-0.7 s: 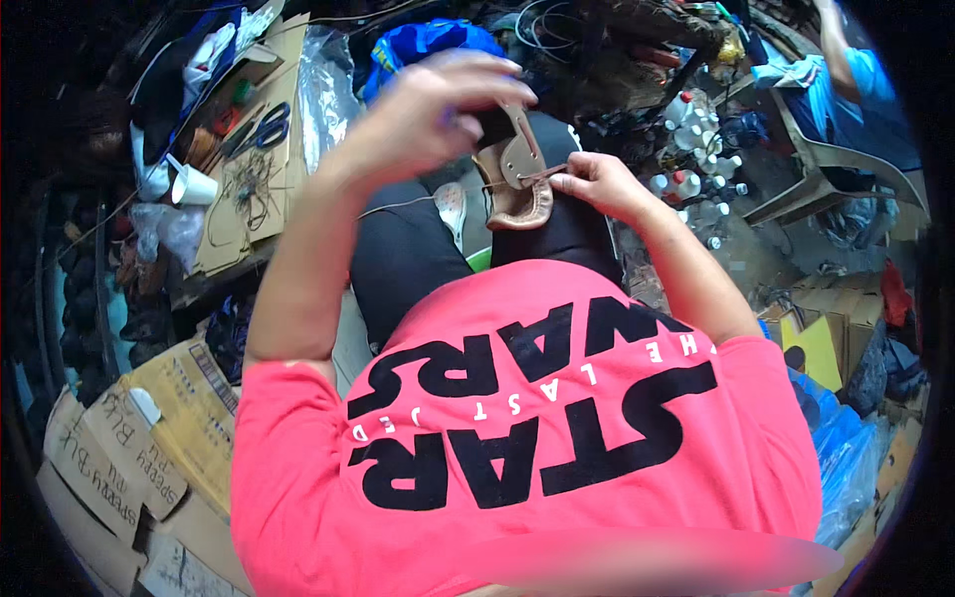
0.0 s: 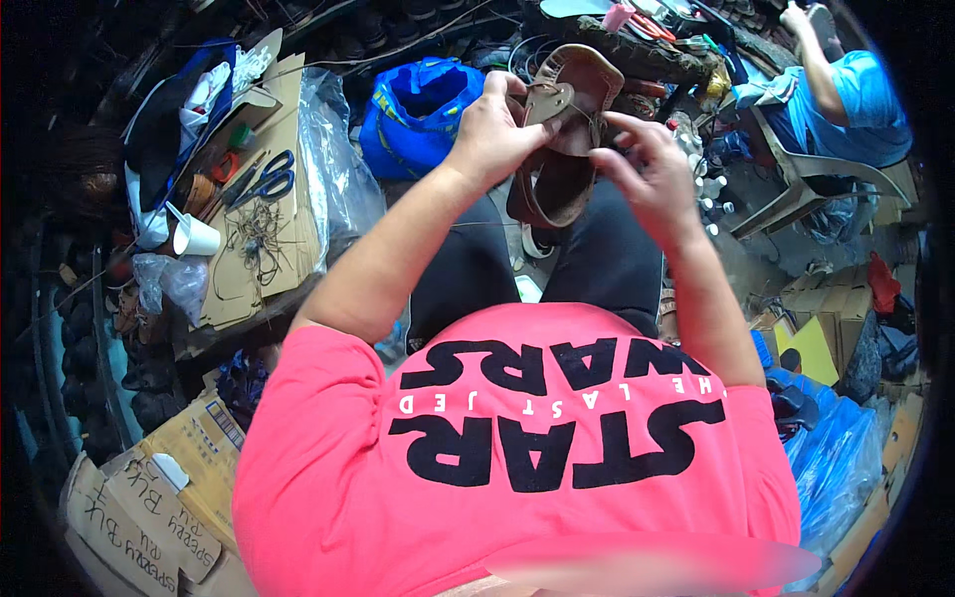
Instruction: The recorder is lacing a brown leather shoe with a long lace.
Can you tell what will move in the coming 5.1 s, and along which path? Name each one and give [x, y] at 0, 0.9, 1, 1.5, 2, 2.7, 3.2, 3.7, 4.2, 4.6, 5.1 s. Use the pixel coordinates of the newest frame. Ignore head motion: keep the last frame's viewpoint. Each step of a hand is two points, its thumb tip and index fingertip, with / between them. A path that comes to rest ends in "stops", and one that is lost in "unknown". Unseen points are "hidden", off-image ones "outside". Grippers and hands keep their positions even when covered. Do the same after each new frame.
brown leather shoe: [563, 134] [343, 113] [329, 133] [349, 209] [445, 256] [445, 258] [448, 264] [450, 257] [449, 249] [456, 247] [457, 242]
long brown leather lace: [591, 119] [512, 165] [515, 180] [546, 188] [563, 193] [439, 209] [441, 217] [435, 213] [440, 213] [461, 206] [463, 203]
left hand: [551, 128]/[524, 92] [289, 108]/[283, 89] [276, 120]/[269, 100] [309, 181]/[307, 156] [424, 221]/[425, 218] [422, 213]/[423, 216] [425, 214]/[422, 216] [421, 214]/[426, 214] [437, 203]/[443, 207] [446, 204]/[448, 210] [450, 205]/[446, 212]
right hand: [605, 151]/[616, 117] [763, 241]/[754, 240] [777, 249]/[766, 247] unknown

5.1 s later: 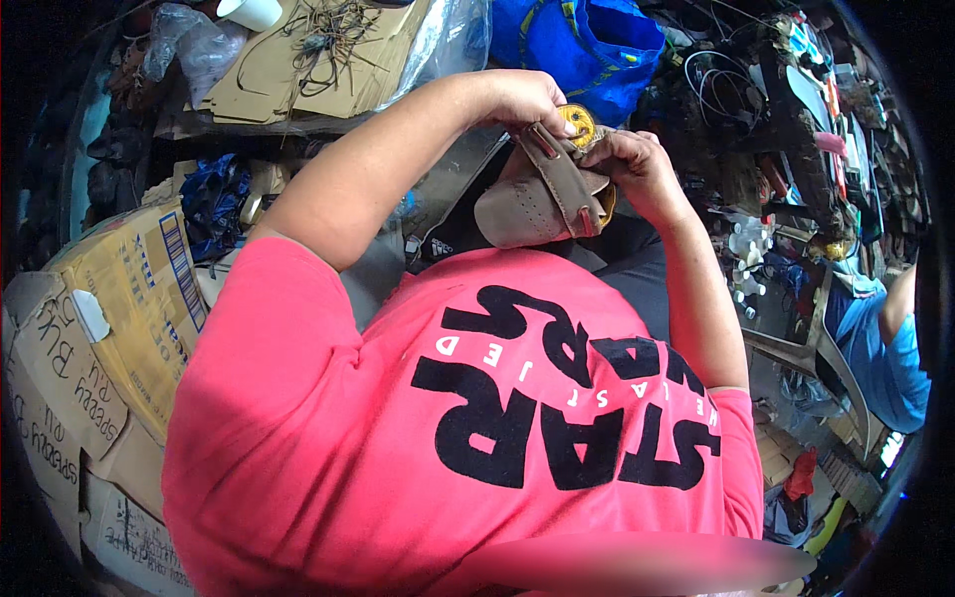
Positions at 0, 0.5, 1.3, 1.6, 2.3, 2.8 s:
brown leather shoe: [551, 179] [546, 190] [541, 187] [546, 199] [557, 204] [601, 163]
long brown leather lace: [585, 149] [582, 152] [579, 151] [582, 145] [583, 155] [567, 78]
left hand: [571, 141]/[558, 142] [564, 149]/[556, 142] [565, 147]/[557, 141] [564, 155]/[561, 144] [566, 159]/[559, 147] [582, 148]/[600, 130]
right hand: [596, 167]/[589, 162] [598, 165]/[597, 159] [598, 167]/[595, 159] [598, 163]/[591, 144] [607, 175]/[590, 159] [617, 159]/[615, 146]

